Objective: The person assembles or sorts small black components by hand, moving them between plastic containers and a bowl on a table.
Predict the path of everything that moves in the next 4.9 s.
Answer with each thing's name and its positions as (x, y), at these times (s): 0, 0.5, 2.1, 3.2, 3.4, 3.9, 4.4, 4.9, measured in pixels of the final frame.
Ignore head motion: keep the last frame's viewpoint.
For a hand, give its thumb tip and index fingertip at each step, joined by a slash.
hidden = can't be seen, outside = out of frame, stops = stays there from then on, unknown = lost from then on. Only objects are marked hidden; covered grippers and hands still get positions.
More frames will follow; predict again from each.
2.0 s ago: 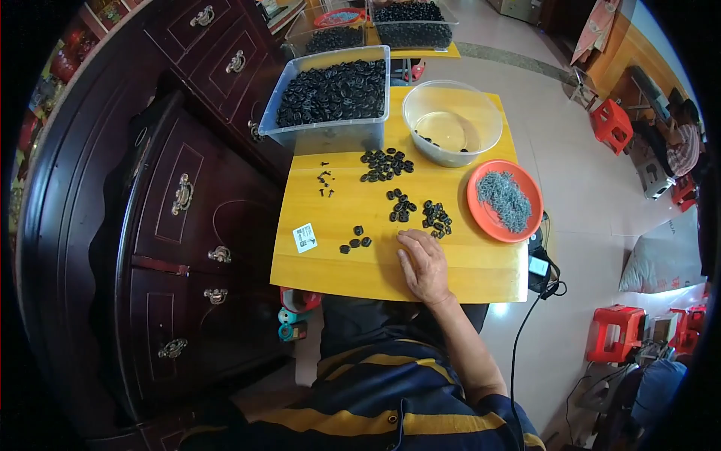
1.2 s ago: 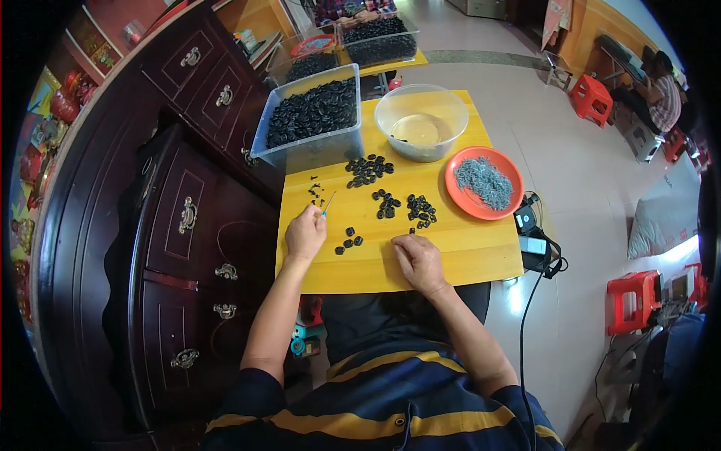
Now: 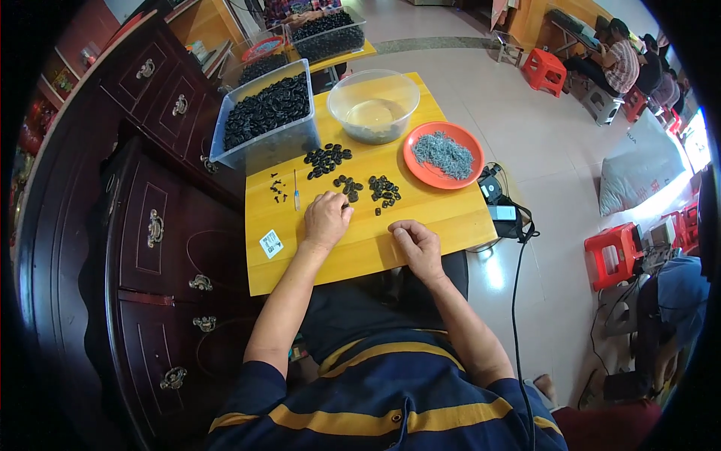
black plastic base piece: (377, 212) (377, 212) hidden (407, 219) (393, 223) stops
left hand: (349, 208)/(345, 204) (373, 215)/(372, 205) (430, 176)/(430, 173) (378, 223)/(381, 219) (372, 226)/(376, 224) (385, 221)/(385, 208) stops
right hand: (397, 231)/(394, 228) (398, 230)/(394, 229) (425, 215)/(429, 212) (411, 221)/(412, 215) (398, 225)/(399, 220) stops

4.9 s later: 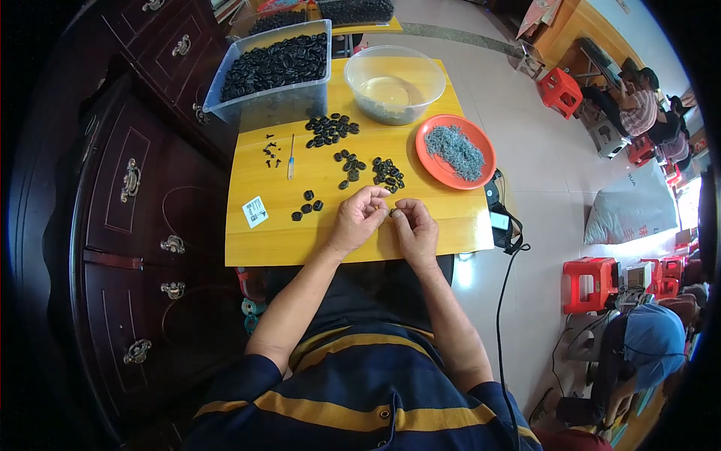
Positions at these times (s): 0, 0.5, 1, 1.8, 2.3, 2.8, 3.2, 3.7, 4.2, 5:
black plastic cap piece: (344, 185) (344, 185) (345, 185) (355, 195) (383, 207) (380, 206) (386, 212) (389, 218) (390, 216) (382, 221)
left hand: (386, 211)/(387, 196) (386, 211)/(388, 198) (347, 196)/(348, 180) (352, 198)/(358, 186) (378, 208)/(384, 199) (375, 214)/(382, 199) (381, 219)/(389, 205) (384, 224)/(394, 212) (388, 223)/(394, 205) (381, 225)/(385, 214)
right hand: (397, 213)/(399, 207) (396, 214)/(399, 210) (398, 212)/(400, 206) (398, 212)/(399, 207) (398, 209)/(398, 204) (399, 213)/(400, 207) (396, 215)/(396, 209) (395, 217)/(388, 217) (397, 215)/(393, 216) (388, 217)/(385, 221)

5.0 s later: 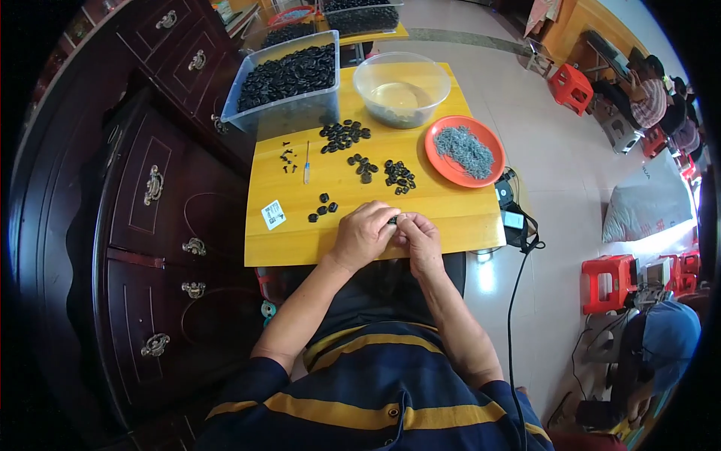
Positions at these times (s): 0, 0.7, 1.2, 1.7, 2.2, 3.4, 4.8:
black plastic base piece: (393, 221) (343, 206) stops
black plastic cap piece: (393, 220) (343, 205) stops
black plastic base piece: hidden hidden hidden hidden (407, 209) (439, 209) (435, 213)
left hand: (393, 224)/(396, 213) (350, 206)/(347, 192) (397, 202)/(396, 193) (394, 199)/(391, 196) (389, 200)/(390, 197) (450, 168)/(458, 165) (444, 164)/(442, 160)
right hand: (400, 217)/(397, 221) (416, 206)/(413, 210) (414, 213)/(411, 214) (412, 211)/(409, 213) (412, 209)/(409, 211) (443, 209)/(440, 202) (436, 215)/(435, 209)

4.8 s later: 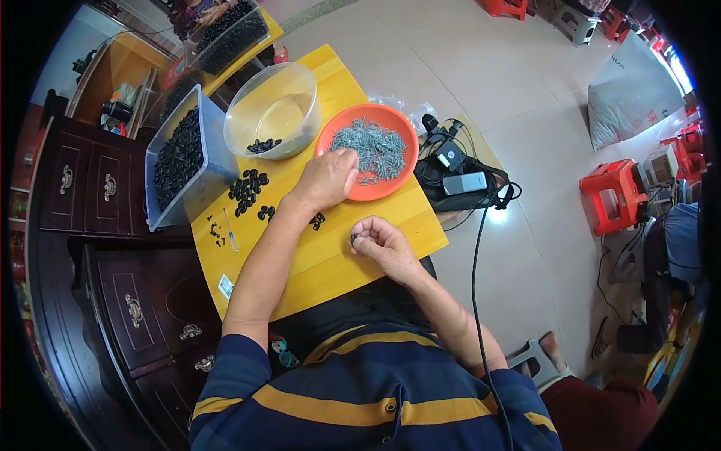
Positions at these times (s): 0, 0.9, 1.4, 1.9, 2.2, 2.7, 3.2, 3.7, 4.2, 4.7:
black plastic base piece: (355, 238) (344, 240) (330, 244) (327, 251) (326, 251) (328, 250) (331, 244) stops
left hand: (353, 172)/(349, 168) (316, 238)/(326, 236) (300, 254)/(297, 248) (312, 254)/(308, 245) (314, 253)/(310, 243) (316, 253)/(312, 243) (305, 237)/(303, 223) (317, 231)/(318, 214) (315, 227)/(314, 220) (316, 245)/(317, 231)
right hand: (356, 240)/(354, 233) (346, 241)/(345, 234) (332, 247)/(332, 241) (329, 252)/(329, 247) (329, 252)/(328, 249) (330, 252)/(331, 249) (333, 244)/(334, 240) stops

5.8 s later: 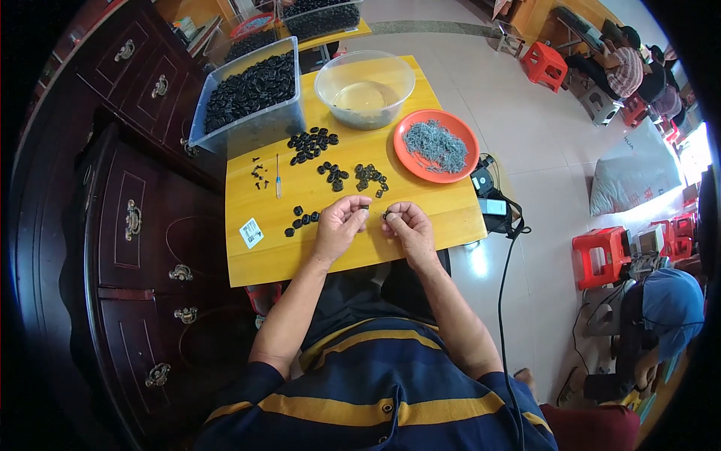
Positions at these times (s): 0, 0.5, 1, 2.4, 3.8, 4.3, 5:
black plastic base piece: (386, 214) (382, 218) (381, 218) (381, 218) (366, 214) (355, 204) (357, 194)
black plastic cap piece: (365, 207) (363, 209) (369, 213) (380, 215) (366, 211) (355, 203) (357, 193)
left hand: (365, 212)/(369, 203) (363, 213)/(366, 207) (368, 221)/(370, 207) (378, 226)/(383, 203) (365, 217)/(366, 202) (354, 210)/(355, 196) (359, 198)/(360, 184)
right hand: (390, 215)/(390, 211) (386, 217)/(386, 214) (384, 218)/(384, 214) (385, 215)/(380, 217) (376, 209)/(371, 211) (365, 202)/(361, 205) (367, 190)/(362, 194)

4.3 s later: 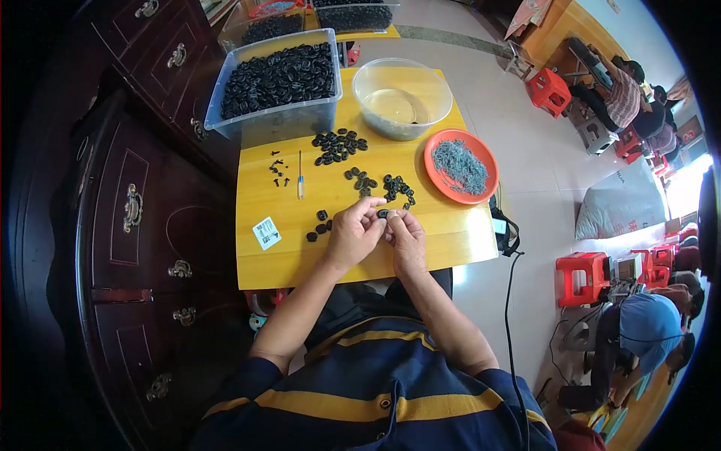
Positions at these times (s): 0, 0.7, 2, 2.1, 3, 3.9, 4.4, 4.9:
black plastic base piece: (383, 214) (391, 201) (393, 212) (392, 214) (336, 201) hidden hidden (352, 218)
black plastic cap piece: (383, 213) (391, 200) (393, 211) (392, 213) (336, 199) hidden hidden (352, 217)
left hand: (382, 220)/(385, 207) (387, 209)/(390, 196) (387, 217)/(389, 207) (386, 218)/(388, 208) (331, 208)/(330, 199) (377, 205)/(376, 195) (383, 201)/(380, 197) (426, 219)/(428, 217)
right hand: (392, 213)/(387, 216) (396, 202)/(392, 205) (393, 211)/(388, 214) (393, 212)/(388, 215) (407, 224)/(402, 222) (399, 230)/(397, 228) (408, 231)/(404, 230) (434, 220)/(429, 219)

